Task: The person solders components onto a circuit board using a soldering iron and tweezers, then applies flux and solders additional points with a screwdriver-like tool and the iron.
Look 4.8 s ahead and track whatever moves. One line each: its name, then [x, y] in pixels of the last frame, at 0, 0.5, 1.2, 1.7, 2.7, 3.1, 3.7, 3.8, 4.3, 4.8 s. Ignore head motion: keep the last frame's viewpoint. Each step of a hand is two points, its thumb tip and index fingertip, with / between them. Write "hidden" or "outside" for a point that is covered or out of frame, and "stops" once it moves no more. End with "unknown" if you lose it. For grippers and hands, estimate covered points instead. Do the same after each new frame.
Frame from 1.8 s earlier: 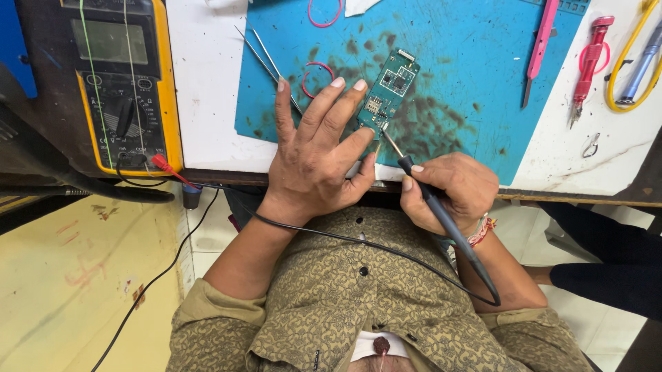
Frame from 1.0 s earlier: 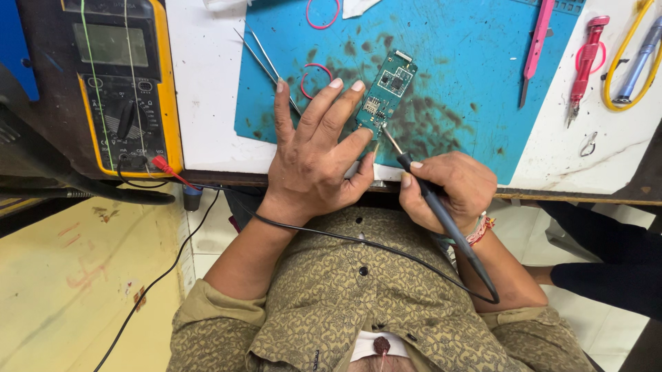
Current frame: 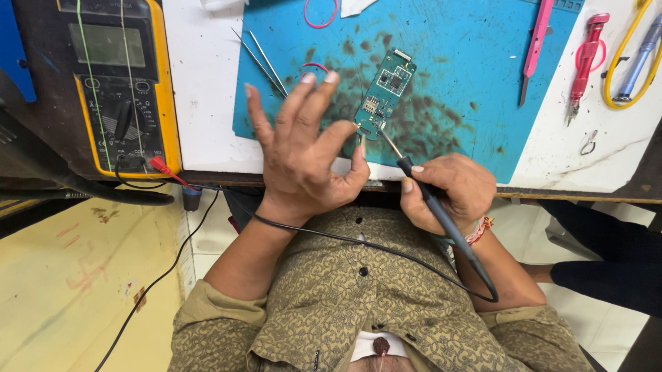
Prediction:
black soldering iron: [433, 205] [428, 204] [458, 195] [437, 201] stops
green circuit board: [385, 93] [385, 93] [381, 100] [372, 87] stops
left hand: [363, 147]/[354, 135] [363, 145]/[350, 134] [380, 152]/[389, 97] [369, 150]/[370, 132] stops
right hand: [407, 174]/[419, 171] [400, 175]/[411, 169] [446, 180]/[469, 166] [414, 167]/[426, 165] stops

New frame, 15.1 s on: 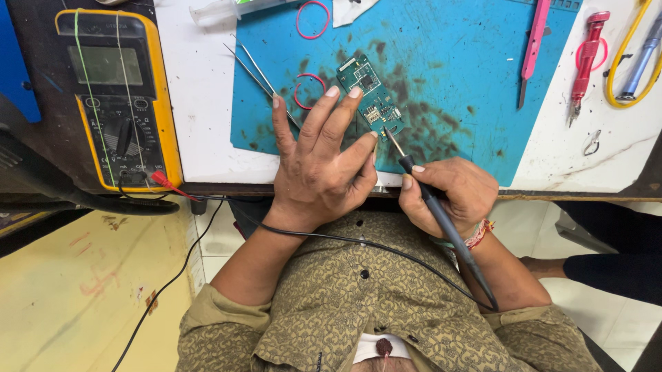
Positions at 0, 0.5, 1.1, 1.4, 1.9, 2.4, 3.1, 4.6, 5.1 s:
black soldering iron: [433, 205] [434, 204] [434, 206] [433, 205] [435, 205] [437, 205] [437, 202] [452, 201] [437, 201]
green circuit board: [369, 95] [369, 95] [369, 95] [369, 95] [369, 95] [369, 95] [369, 95] [370, 96] [360, 128]
right hand: [408, 172]/[420, 170] [410, 172]/[419, 170] [411, 173]/[422, 171] [409, 171]/[420, 169] [409, 172]/[420, 170] [413, 171]/[424, 170] [414, 168]/[425, 167] [433, 172]/[446, 164] [412, 168]/[428, 164]

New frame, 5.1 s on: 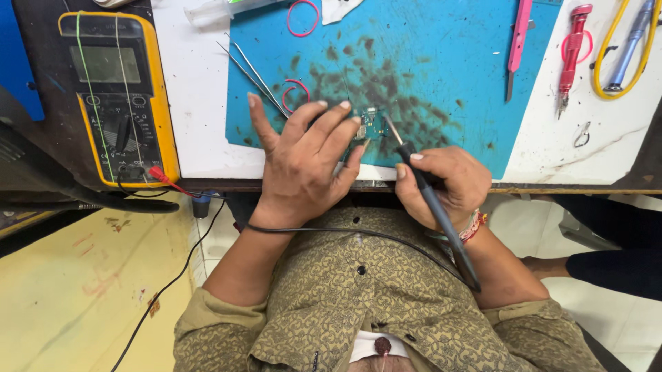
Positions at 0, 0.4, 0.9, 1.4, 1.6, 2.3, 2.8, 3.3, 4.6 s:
right hand: [403, 162]/[418, 157] [395, 165]/[407, 162] stops

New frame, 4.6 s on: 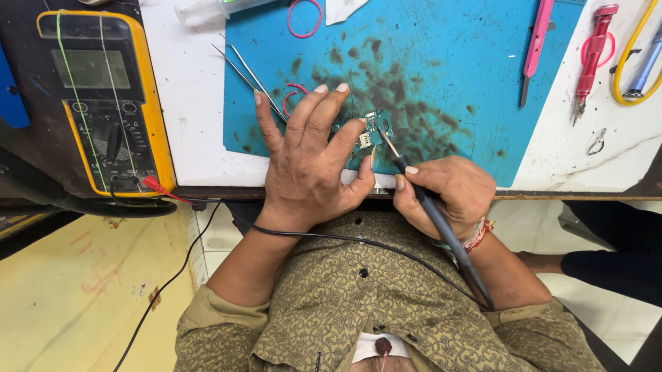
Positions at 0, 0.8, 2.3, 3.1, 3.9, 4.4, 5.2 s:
black soldering iron: [429, 206] [429, 204] [463, 183] [467, 101] stops
flux syringe with green label: [229, 5] [229, 5] [229, 5] hidden [323, 48] [354, 76] [362, 85]
red precision screwdriver: [591, 61] [591, 61] [591, 61] [591, 61] [596, 49] [618, 46] [510, 102]
left hand: [370, 157]/[357, 127] [370, 158]/[357, 127] [369, 156]/[363, 122] [294, 75]/[289, 16] [319, 68]/[314, 32] [345, 87]/[349, 54] [349, 91]/[356, 64]
right hand: [398, 174]/[412, 170] [399, 173]/[412, 170] [434, 145]/[451, 141] [538, 118]/[551, 109] [546, 75]/[576, 53] [585, 92]/[597, 79] [462, 101]/[492, 83]

